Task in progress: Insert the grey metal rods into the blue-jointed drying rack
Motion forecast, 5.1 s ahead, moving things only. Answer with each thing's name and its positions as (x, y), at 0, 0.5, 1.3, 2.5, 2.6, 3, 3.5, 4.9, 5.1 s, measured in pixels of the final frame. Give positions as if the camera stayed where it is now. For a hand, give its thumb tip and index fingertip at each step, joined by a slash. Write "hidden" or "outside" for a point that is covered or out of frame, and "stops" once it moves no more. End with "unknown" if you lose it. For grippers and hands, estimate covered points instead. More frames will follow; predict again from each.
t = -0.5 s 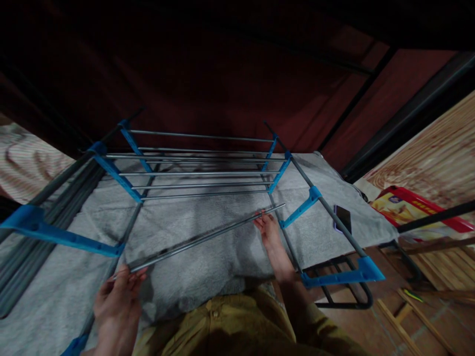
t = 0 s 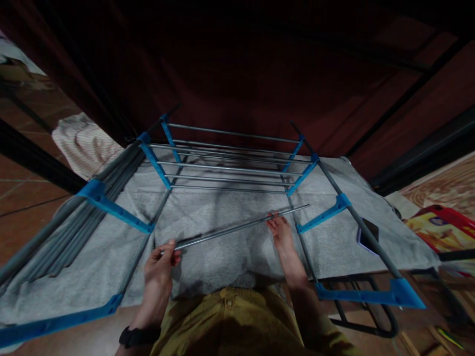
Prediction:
grey metal rod: (237, 226) (240, 226) (242, 227) (234, 222) (232, 222) (228, 223) (225, 223) stops
left hand: (177, 240)/(172, 248) (177, 239)/(175, 245) (177, 237)/(175, 246) (180, 223)/(176, 225) (182, 222)/(177, 223) (186, 222)/(181, 221) (182, 218)/(179, 222) (193, 217)/(188, 220) (193, 219)/(186, 223)
right hand: (275, 216)/(277, 216) (272, 218)/(275, 218) (271, 219)/(274, 223) (268, 222)/(270, 225) (266, 222)/(269, 225) (264, 226)/(265, 225) (263, 225)/(264, 228) (274, 226)/(275, 229) (274, 227)/(278, 229)

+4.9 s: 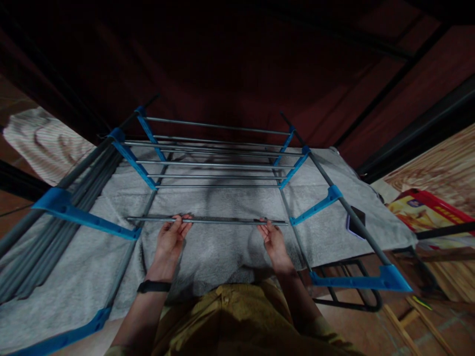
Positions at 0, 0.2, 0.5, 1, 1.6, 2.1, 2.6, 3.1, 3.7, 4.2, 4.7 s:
grey metal rod: (214, 221) (215, 221) (216, 221) (220, 223) (217, 222) (215, 218) (205, 201) (178, 172) (228, 194) (213, 222) (206, 230)
left hand: (183, 219)/(177, 223) (183, 221)/(175, 226) (183, 221)/(179, 220) (180, 216)/(180, 218) (182, 214)/(181, 217) (186, 210)/(184, 210) (207, 203)/(204, 198) (200, 194)/(198, 177) (221, 209)/(229, 197) (219, 226)/(230, 216) (221, 233)/(228, 226)
right hand: (267, 221)/(269, 224) (268, 222)/(272, 224) (271, 223)/(275, 227) (275, 227)/(275, 228) (276, 227)/(275, 230) (276, 230)/(277, 230) (271, 233)/(275, 231) (242, 244)/(237, 243) (259, 230)/(258, 225) (257, 224)/(256, 220) (254, 222)/(254, 222)

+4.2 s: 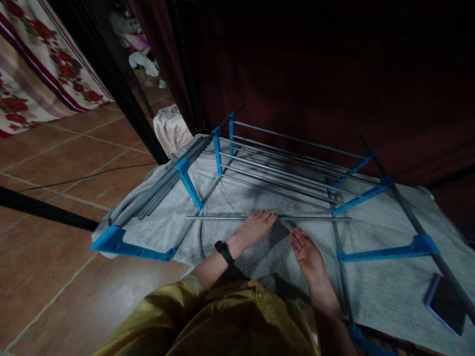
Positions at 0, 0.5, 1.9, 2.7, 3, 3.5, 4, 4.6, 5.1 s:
grey metal rod: (261, 218) (251, 223) (255, 224) (253, 223) (255, 226) stops
left hand: (266, 224)/(278, 219) (264, 231)/(271, 227) (248, 229)/(256, 227) (246, 226)/(249, 225) (247, 228)/(249, 227) stops
right hand: (302, 238)/(300, 233) (297, 235)/(297, 235) (298, 231)/(300, 233) (308, 233)/(310, 240) (314, 237)/(313, 240) (317, 239)/(316, 245) (317, 241)/(316, 246) stops

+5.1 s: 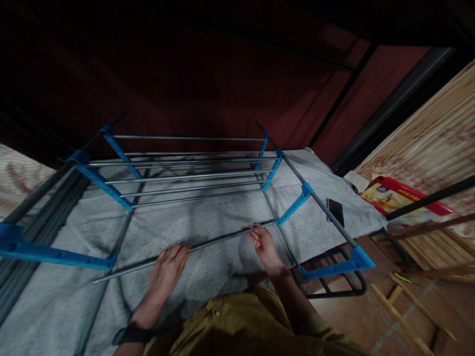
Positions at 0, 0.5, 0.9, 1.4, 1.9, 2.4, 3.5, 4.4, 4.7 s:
grey metal rod: (199, 246) (200, 246) (200, 246) (200, 247) (200, 247) (200, 247) (207, 245) stops
left hand: (189, 255)/(192, 249) (190, 255)/(193, 249) (192, 255)/(193, 249) (191, 256)/(192, 250) (193, 256)/(195, 249) (192, 255)/(197, 247) (192, 253)/(198, 248) (107, 286)/(103, 279) (108, 278)/(106, 266)
right hand: (257, 227)/(259, 229) (258, 227)/(260, 229) (259, 227)/(261, 229) (260, 227)/(260, 229) (262, 227)/(261, 231) (281, 229)/(282, 221) unknown

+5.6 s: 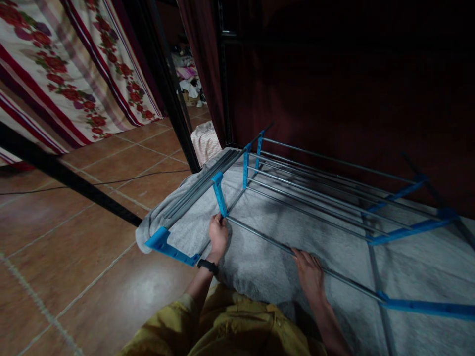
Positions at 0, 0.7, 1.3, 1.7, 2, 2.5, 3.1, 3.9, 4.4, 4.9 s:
grey metal rod: (286, 248) (287, 247) (287, 248) (289, 248) (290, 248) (287, 248) (298, 248) (299, 232) (300, 235) (303, 237)
blue-jointed drying rack: (298, 214) (299, 215) (297, 215) (299, 213) (300, 212) (301, 211) (304, 208) (305, 201) (305, 203) (308, 205)
left hand: (224, 220)/(226, 215) (223, 221)/(225, 215) (224, 218)/(226, 216) (224, 218)/(225, 216) (224, 217)/(224, 216) (228, 212)/(226, 215) (231, 211)/(229, 216) unknown
right hand: (296, 260)/(291, 251) (295, 259)/(290, 251) (295, 258)/(290, 251) (294, 256)/(288, 251) (294, 255)/(287, 250) (372, 292)/(370, 288) (420, 291)/(412, 285) (415, 265)/(409, 261) unknown

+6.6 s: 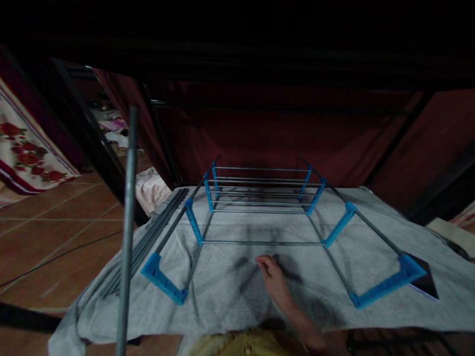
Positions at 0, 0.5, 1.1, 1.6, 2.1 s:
grey metal rod: hidden (259, 278) (257, 271) (265, 264) (262, 258)
right hand: (261, 264)/(256, 264) (293, 243)/(291, 242) (316, 253)/(317, 255) (315, 262)/(317, 260) (313, 266)/(314, 261)

